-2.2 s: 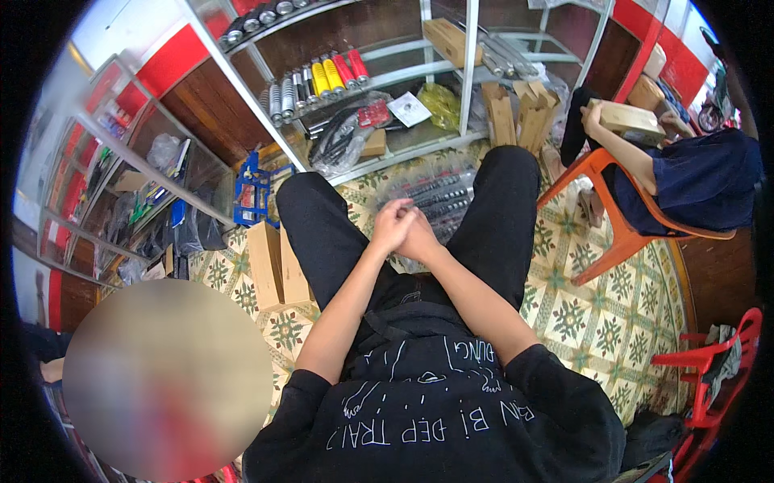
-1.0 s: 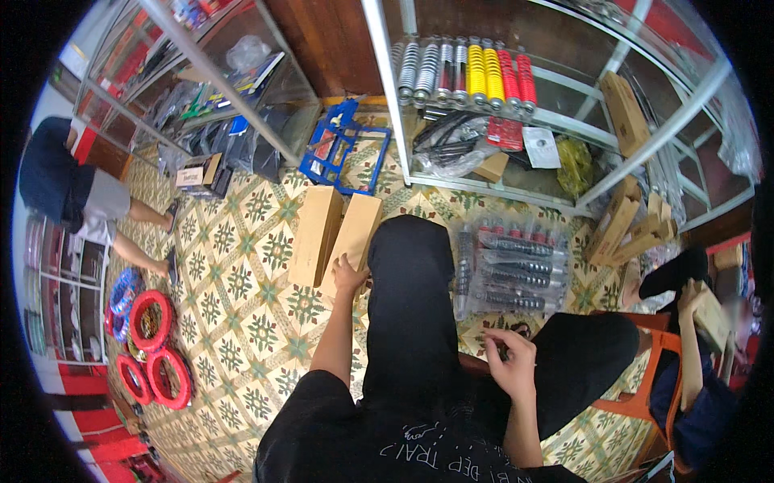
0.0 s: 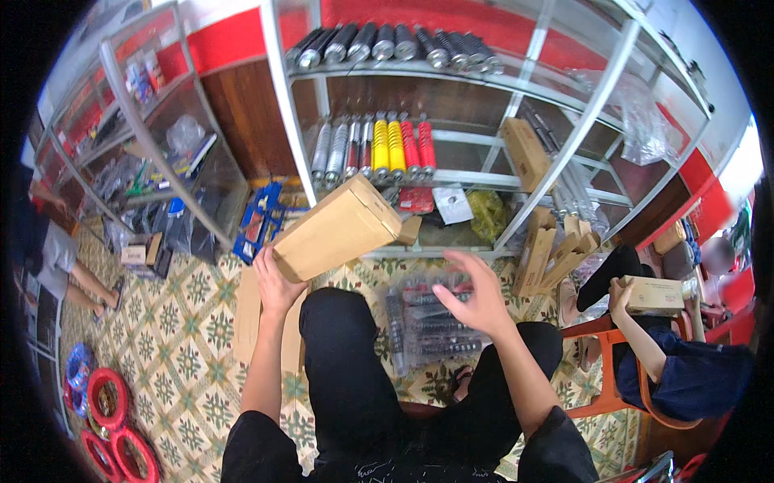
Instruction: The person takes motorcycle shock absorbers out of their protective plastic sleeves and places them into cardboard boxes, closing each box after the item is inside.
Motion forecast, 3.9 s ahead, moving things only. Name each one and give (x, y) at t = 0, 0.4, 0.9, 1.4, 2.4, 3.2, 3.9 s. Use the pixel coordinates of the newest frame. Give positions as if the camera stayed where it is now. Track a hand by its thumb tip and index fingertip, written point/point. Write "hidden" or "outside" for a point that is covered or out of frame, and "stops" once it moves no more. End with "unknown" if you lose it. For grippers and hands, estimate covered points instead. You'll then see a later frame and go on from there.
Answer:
long brown cardboard box: (335, 229) (477, 219) (480, 244) (472, 236) (473, 238) (467, 252) (460, 250)
left hand: (306, 278)/(273, 245) (411, 258)/(404, 200) (483, 227)/(472, 201) (466, 222)/(462, 209) (471, 229)/(465, 208) (472, 254)/(475, 233) (453, 210)/(445, 209)
right hand: (437, 291)/(448, 253) (495, 242)/(502, 226) (487, 261)/(504, 231) (480, 254)/(497, 229) (479, 258)/(497, 234) (479, 272)/(488, 246) (481, 272)/(489, 246)

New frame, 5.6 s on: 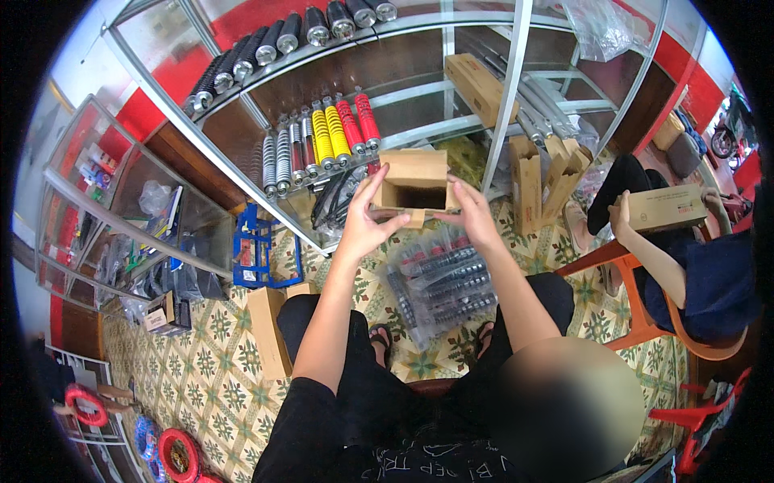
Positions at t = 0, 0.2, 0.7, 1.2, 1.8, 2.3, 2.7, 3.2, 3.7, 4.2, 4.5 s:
long brown cardboard box: (415, 193) (359, 216) (360, 292) (362, 293) (373, 294) (367, 279) (368, 277) (364, 297) (370, 293) (363, 285) (365, 283)
left hand: (408, 217)/(387, 165) (367, 247)/(331, 199) (365, 309)/(335, 280) (360, 312)/(346, 281) (357, 298)/(345, 282) (355, 299)/(355, 294) (364, 294)/(360, 294) (341, 277)/(337, 278) (369, 307)/(357, 283) (365, 305)/(349, 270) (367, 308)/(349, 275)
right hand: (457, 183)/(442, 178) (397, 202)/(384, 200) (376, 277)/(369, 278) (372, 280)/(374, 279) (383, 295)/(380, 288) (387, 269)/(372, 262) (394, 265)/(375, 259) (380, 281)/(381, 277) (383, 293)/(381, 285) (416, 282)/(421, 274) (466, 315)/(464, 297)

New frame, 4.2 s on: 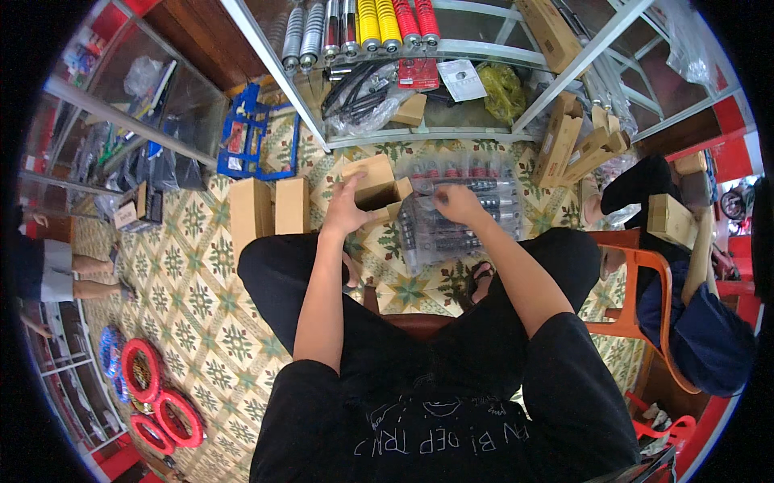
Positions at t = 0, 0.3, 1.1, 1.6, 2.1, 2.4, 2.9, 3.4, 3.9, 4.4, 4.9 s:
long brown cardboard box: (376, 193) (378, 192) (376, 196) (384, 199) (378, 196) (387, 201) (374, 209) (367, 214) (367, 214) (367, 196) (366, 200)
black shock absorber in plastic sleeve: (461, 242) (461, 242) (465, 242) (461, 183) (466, 126) (436, 132) (400, 158) (379, 189) (365, 196) (362, 204) (370, 206)
left hand: (374, 217)/(363, 174) (375, 221)/(362, 179) (370, 223)/(362, 182) (380, 214)/(370, 185) (390, 220)/(376, 181) (389, 218)/(375, 185) (382, 218)/(364, 192) (374, 209)/(362, 173) (378, 196)/(364, 187) (369, 201)/(358, 198) (365, 210)/(350, 208)
right hand: (434, 204)/(439, 195) (469, 250)/(469, 231) (460, 259)/(453, 240) (479, 209)/(473, 179) (429, 149)/(441, 115) (398, 163)/(403, 135) (373, 178)/(382, 154) (363, 203)/(366, 172) (363, 211)/(367, 184) (386, 223)/(385, 211) (384, 226)/(381, 218)

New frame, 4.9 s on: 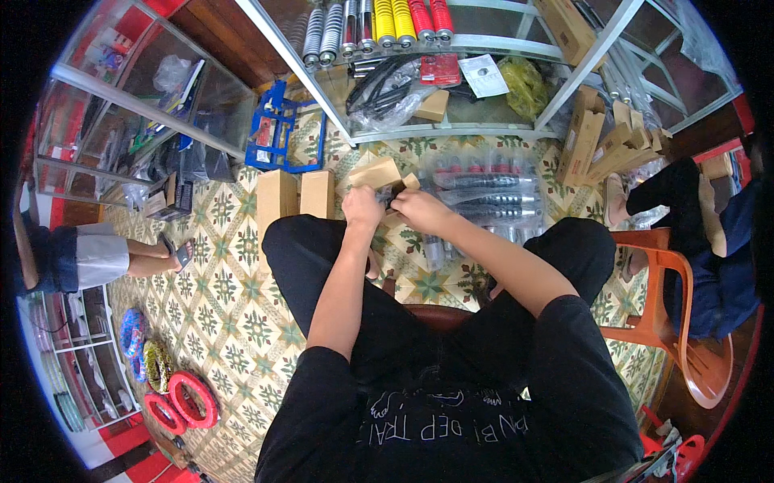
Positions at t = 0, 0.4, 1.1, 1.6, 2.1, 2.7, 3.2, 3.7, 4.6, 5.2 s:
long brown cardboard box: (382, 190) (386, 195) (386, 193) (381, 189) (390, 188) (384, 193) (391, 194) (388, 196) (390, 197) (392, 202)
black shock absorber in plastic sleeve: (493, 208) (493, 208) (493, 208) (481, 212) (448, 172) (410, 132) (419, 134) (383, 136) (385, 136) (358, 156)
left hand: (383, 202)/(369, 199) (386, 204)/(373, 202) (382, 209)/(377, 206) (379, 205)/(374, 201) (385, 200)/(380, 193) (382, 189)/(373, 191) (382, 193)/(389, 190) (389, 201)/(384, 197) stops
right hand: (400, 216)/(397, 209) (466, 209)/(471, 195) (478, 222)/(470, 205) (478, 232)/(471, 219) (478, 201)/(476, 183) (442, 111)/(448, 85) (433, 122)/(436, 105) (395, 145)/(400, 126) (396, 139)/(402, 121) (376, 173)/(379, 149)

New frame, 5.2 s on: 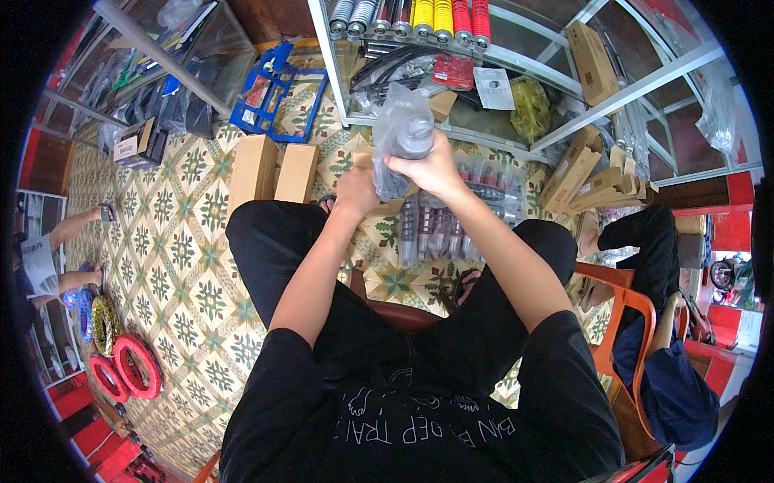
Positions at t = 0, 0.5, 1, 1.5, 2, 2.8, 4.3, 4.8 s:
black shock absorber in plastic sleeve: (403, 145) (389, 161) (391, 167) (393, 179) (390, 186) (391, 190) hidden (385, 190)
left hand: (381, 188)/(373, 184) (378, 184)/(370, 174) (394, 187)/(389, 160) (392, 187)/(395, 174) (384, 194)/(389, 185) (381, 184)/(382, 181) (390, 189)/(393, 186) (358, 185)/(352, 173)
right hand: (386, 161)/(394, 137) (377, 182)/(385, 162) (381, 189)/(389, 162) (382, 199)/(385, 172) (395, 198)/(392, 172) (400, 187)/(402, 183) (401, 183)/(400, 175) (396, 185)/(396, 177)

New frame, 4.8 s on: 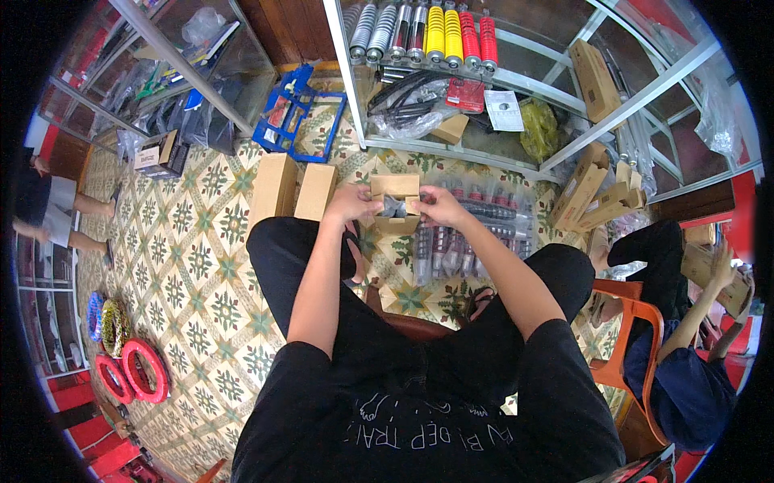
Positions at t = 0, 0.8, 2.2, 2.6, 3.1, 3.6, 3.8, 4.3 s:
long brown cardboard box: (395, 206) (403, 210) (400, 208) (402, 208) (399, 206) (404, 207) (401, 206) (381, 218)
left hand: (374, 204)/(369, 192) (393, 206)/(396, 188) (389, 201)/(397, 185) (389, 204)/(393, 184) (394, 216)/(395, 201) (398, 207)/(391, 187) (397, 208)/(389, 184) (359, 232)/(362, 202)
right hand: (411, 204)/(410, 196) (421, 200)/(411, 189) (412, 198)/(409, 185) (411, 200)/(410, 190) (409, 197)/(405, 182) (409, 198)/(405, 183) (409, 200)/(407, 185) (417, 200)/(419, 204)

